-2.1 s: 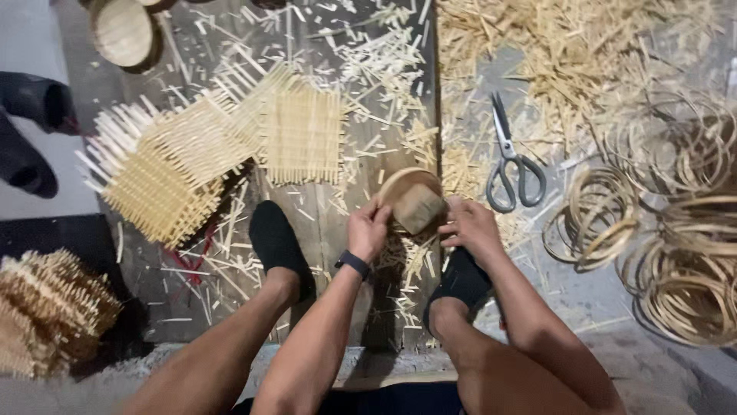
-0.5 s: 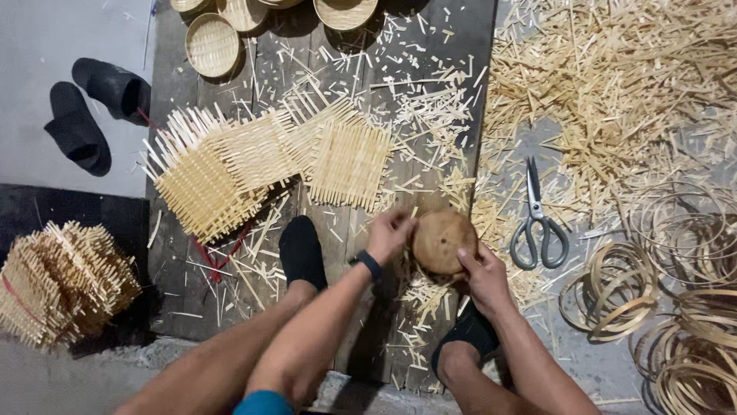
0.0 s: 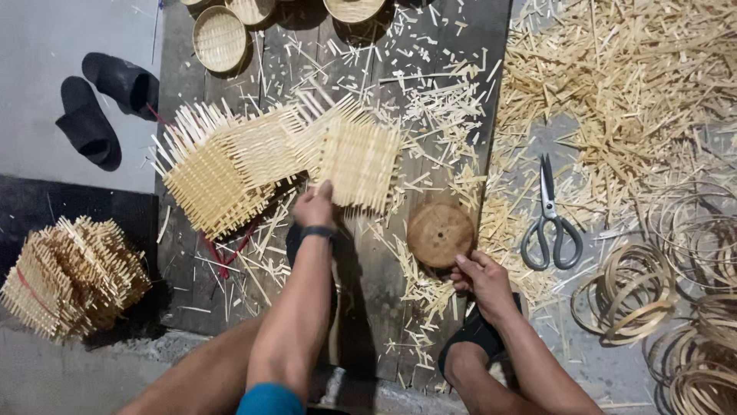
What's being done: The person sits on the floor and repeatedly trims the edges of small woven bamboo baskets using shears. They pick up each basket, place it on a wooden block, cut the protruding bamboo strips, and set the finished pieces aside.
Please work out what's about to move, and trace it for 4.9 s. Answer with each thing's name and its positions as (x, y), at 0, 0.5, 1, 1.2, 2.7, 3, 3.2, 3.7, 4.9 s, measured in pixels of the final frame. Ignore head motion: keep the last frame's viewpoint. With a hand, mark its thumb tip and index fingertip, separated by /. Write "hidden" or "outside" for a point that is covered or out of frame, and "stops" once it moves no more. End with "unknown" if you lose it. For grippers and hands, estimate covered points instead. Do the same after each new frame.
square woven bamboo mat: (358, 165) (333, 166) (461, 184) (456, 224) (461, 234) stops
thin bamboo ring: hidden hidden hidden hidden hidden (548, 340) (527, 364) (484, 342) (455, 243)
left hand: (329, 184)/(314, 187) (309, 165)/(303, 160) (425, 194)/(426, 186) (422, 195)/(411, 177) (462, 233)/(463, 227) (512, 265)/(516, 275) (492, 270)/(501, 293) (434, 227)/(443, 279) (419, 199)/(421, 215)
right hand: (462, 258)/(458, 256) (485, 246)/(479, 239) (484, 239)/(502, 202) (482, 239)/(487, 233) (631, 349)/(628, 347) (577, 344)/(605, 312) (527, 321)/(536, 307) (450, 273)/(460, 273) (493, 248)/(488, 245)

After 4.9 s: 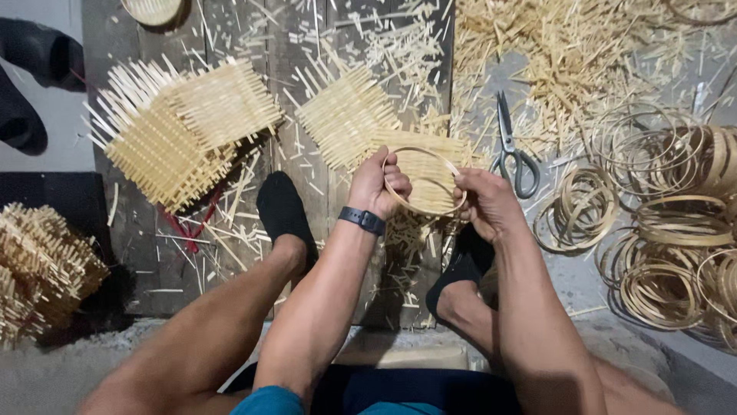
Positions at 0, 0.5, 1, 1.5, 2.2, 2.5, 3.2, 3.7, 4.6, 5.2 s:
square woven bamboo mat: (426, 168) (426, 168) (426, 168) (426, 168) (426, 168) (426, 168) (437, 169) (432, 168) (415, 182) (450, 170)
left hand: (384, 146)/(388, 161) (393, 155)/(389, 163) (386, 170)/(381, 166) (387, 169)/(381, 168) (387, 176)/(380, 173) (386, 176)/(380, 173) (427, 143)/(427, 140) (426, 142)/(418, 149) (387, 169)/(382, 184) (415, 191)/(423, 186)
right hand: (460, 176)/(454, 176) (464, 172)/(464, 173) (450, 177)/(457, 172) (451, 179)/(456, 176) (452, 185)/(454, 182) (452, 178)/(455, 177) (413, 209)/(409, 220) (444, 163)/(448, 175) (400, 149)/(413, 158) (542, 189)/(546, 183)

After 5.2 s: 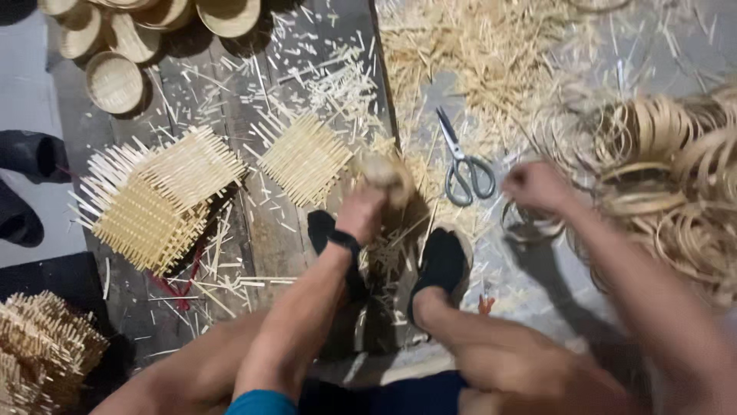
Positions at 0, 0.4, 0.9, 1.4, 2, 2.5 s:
round wooden mold with block handle: (383, 179) (384, 201) (380, 190) (381, 187) (388, 196) (388, 190)
large metal shears: (458, 156) (462, 164) (461, 214) (454, 203) (426, 183) (431, 181)
left hand: (376, 207)/(383, 200) (389, 227)/(385, 184) (392, 209)/(382, 173) (393, 209)/(381, 172) (396, 219)/(393, 183) (394, 211)/(394, 184)
right hand: (502, 185)/(508, 179) (465, 206)/(483, 187) (449, 228)/(459, 228) (447, 230)/(468, 230) (450, 203)/(468, 193) (452, 204)/(466, 191)

